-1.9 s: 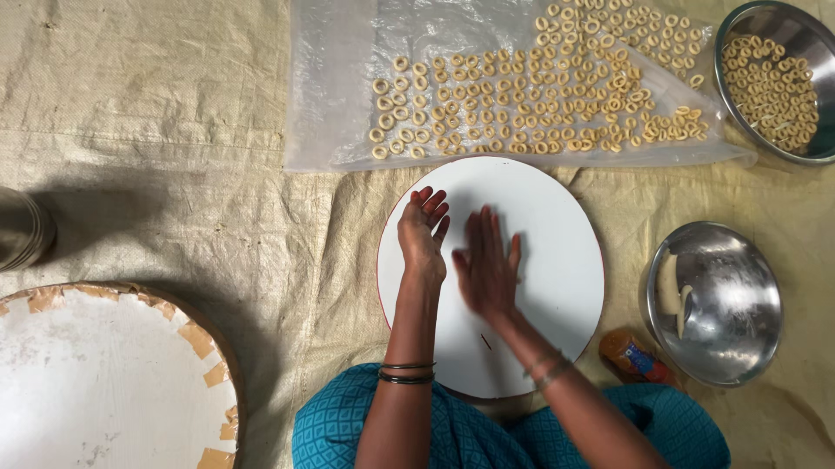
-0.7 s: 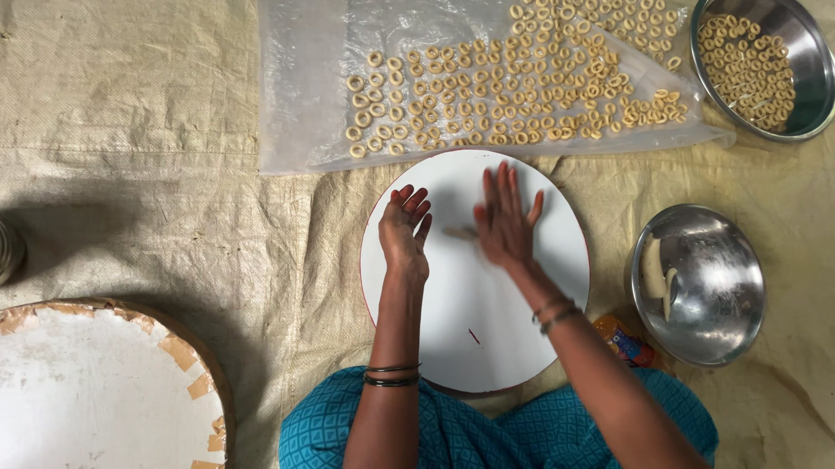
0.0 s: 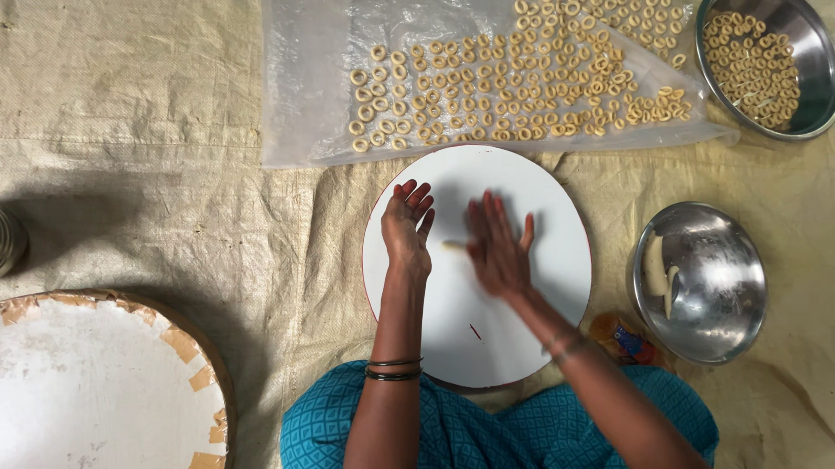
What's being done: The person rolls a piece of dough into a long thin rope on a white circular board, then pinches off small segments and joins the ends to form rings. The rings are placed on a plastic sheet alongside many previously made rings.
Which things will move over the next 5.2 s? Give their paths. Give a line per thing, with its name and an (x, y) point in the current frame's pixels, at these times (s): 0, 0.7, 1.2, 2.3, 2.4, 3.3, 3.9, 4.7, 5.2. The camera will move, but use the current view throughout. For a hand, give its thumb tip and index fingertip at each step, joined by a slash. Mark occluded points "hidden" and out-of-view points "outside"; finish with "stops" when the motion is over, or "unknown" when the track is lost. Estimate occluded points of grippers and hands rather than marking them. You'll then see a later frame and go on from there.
thin pale dough rope: (480, 250) (486, 256) (491, 206) (489, 244) (491, 258) (488, 260) (484, 226) (483, 228) (487, 234)
right hand: (469, 242)/(477, 202) (442, 263)/(459, 222) (463, 156)/(480, 123) (435, 227)/(442, 188) (434, 248)/(445, 208) (432, 259)/(436, 217) (466, 181)/(478, 148) (464, 181)/(475, 147) (464, 200)/(475, 167)

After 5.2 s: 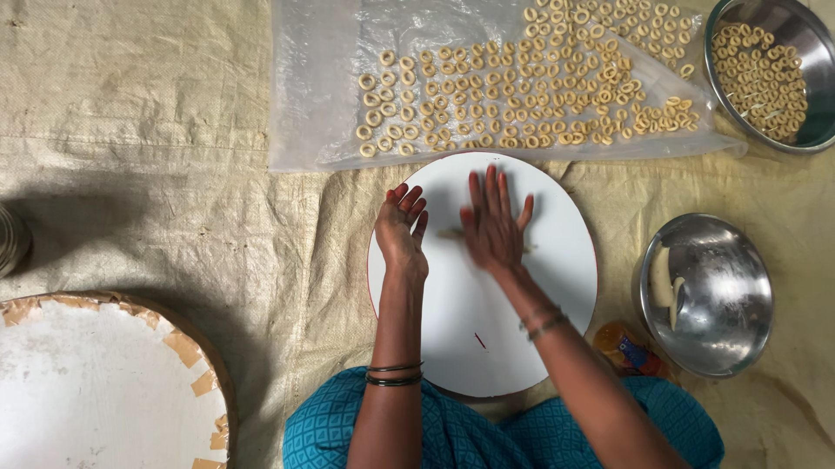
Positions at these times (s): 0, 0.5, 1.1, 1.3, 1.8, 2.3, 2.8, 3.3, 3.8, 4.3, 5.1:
thin pale dough rope: (487, 241) (486, 253) (493, 220) (491, 249) (502, 223) (501, 248) (504, 216) (506, 249) (505, 216) (502, 257) (496, 256)
right hand: (464, 206)/(476, 174) (488, 244)/(498, 205) (501, 169)/(517, 140) (496, 230)/(508, 194) (514, 173)/(533, 146) (477, 234)/(485, 196) (486, 170)/(498, 140) (448, 246)/(456, 205) (447, 161)/(465, 128) (434, 258)/(442, 216) (429, 257)/(431, 215)

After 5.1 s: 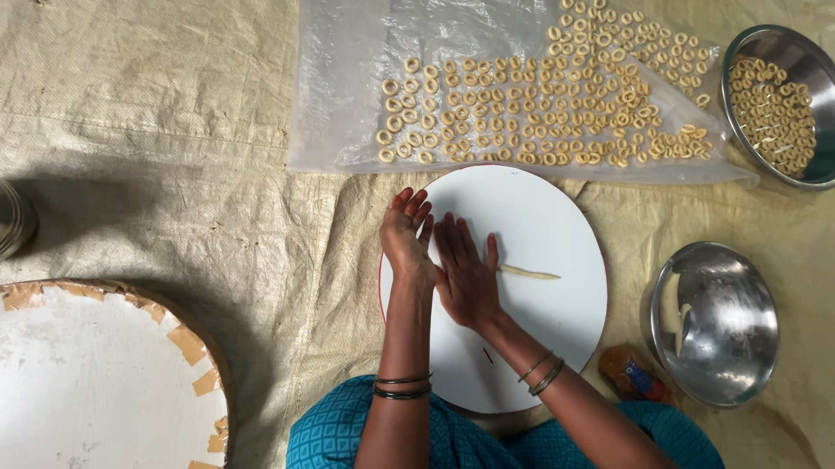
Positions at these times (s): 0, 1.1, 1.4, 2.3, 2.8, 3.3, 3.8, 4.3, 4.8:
thin pale dough rope: (504, 268) (508, 225) (506, 225) (501, 239) (501, 248) (500, 230) (501, 263) (509, 227) (506, 258)
right hand: (436, 265)/(441, 223) (540, 209)/(557, 183) (523, 183)/(536, 153) (491, 207)/(503, 173) (488, 224)/(497, 188) (501, 188)/(515, 158) (513, 253)/(522, 217) (525, 178)/(540, 149) (490, 248)/(496, 211)

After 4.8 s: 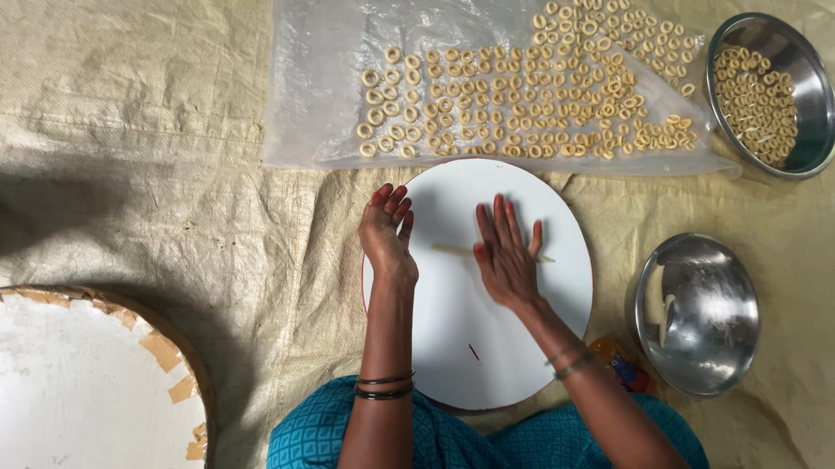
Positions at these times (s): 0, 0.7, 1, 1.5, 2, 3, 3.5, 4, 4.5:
thin pale dough rope: (493, 254) (492, 214) (490, 257) (490, 219) (490, 229) (495, 225) (489, 246) (489, 233) (486, 238)
right hand: (477, 244)/(484, 206) (449, 160)/(460, 125) (437, 260)/(446, 218) (447, 166)/(460, 134) (416, 189)/(424, 151) (427, 174)/(436, 136) (414, 227)/(428, 187) (461, 194)/(469, 158) (460, 202)/(468, 167)

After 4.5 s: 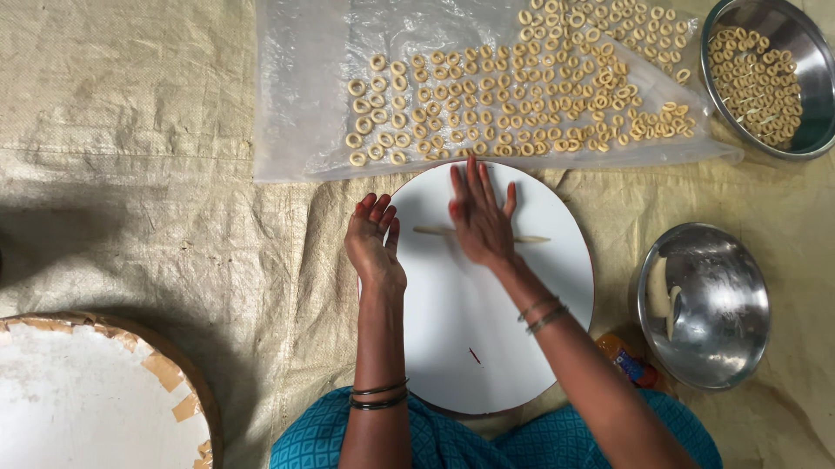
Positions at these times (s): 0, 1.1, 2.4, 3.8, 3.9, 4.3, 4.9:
thin pale dough rope: (481, 236) (481, 222) (479, 218) (463, 224) (459, 226) (437, 203) (442, 251)
left hand: (358, 207)/(374, 195) (355, 206)/(371, 195) (353, 202)/(368, 192) (463, 256)/(434, 220) (469, 256)/(442, 211) (451, 193)/(420, 149) (465, 274)/(439, 227)
right hand: (451, 202)/(457, 166) (498, 161)/(508, 128) (530, 247)/(547, 215) (569, 210)/(571, 198) (573, 208)/(576, 198) stops

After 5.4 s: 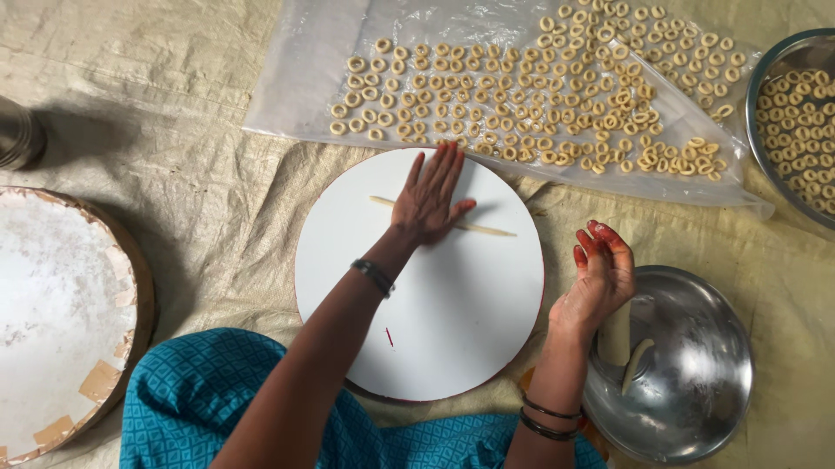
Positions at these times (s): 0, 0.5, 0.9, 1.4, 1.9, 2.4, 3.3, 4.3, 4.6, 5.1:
thin pale dough rope: (444, 220) (433, 255) (449, 220) (427, 247) (437, 228) (428, 249) (424, 249) (430, 249) (443, 213) (440, 238)
left hand: (475, 200)/(459, 150) (455, 283)/(441, 224) (486, 197)/(462, 148) (478, 269)/(459, 212) (500, 228)/(478, 172) (501, 293)/(484, 232) (504, 314)/(493, 254) (513, 309)/(498, 250) (539, 221)/(517, 170) (530, 285)/(514, 228)

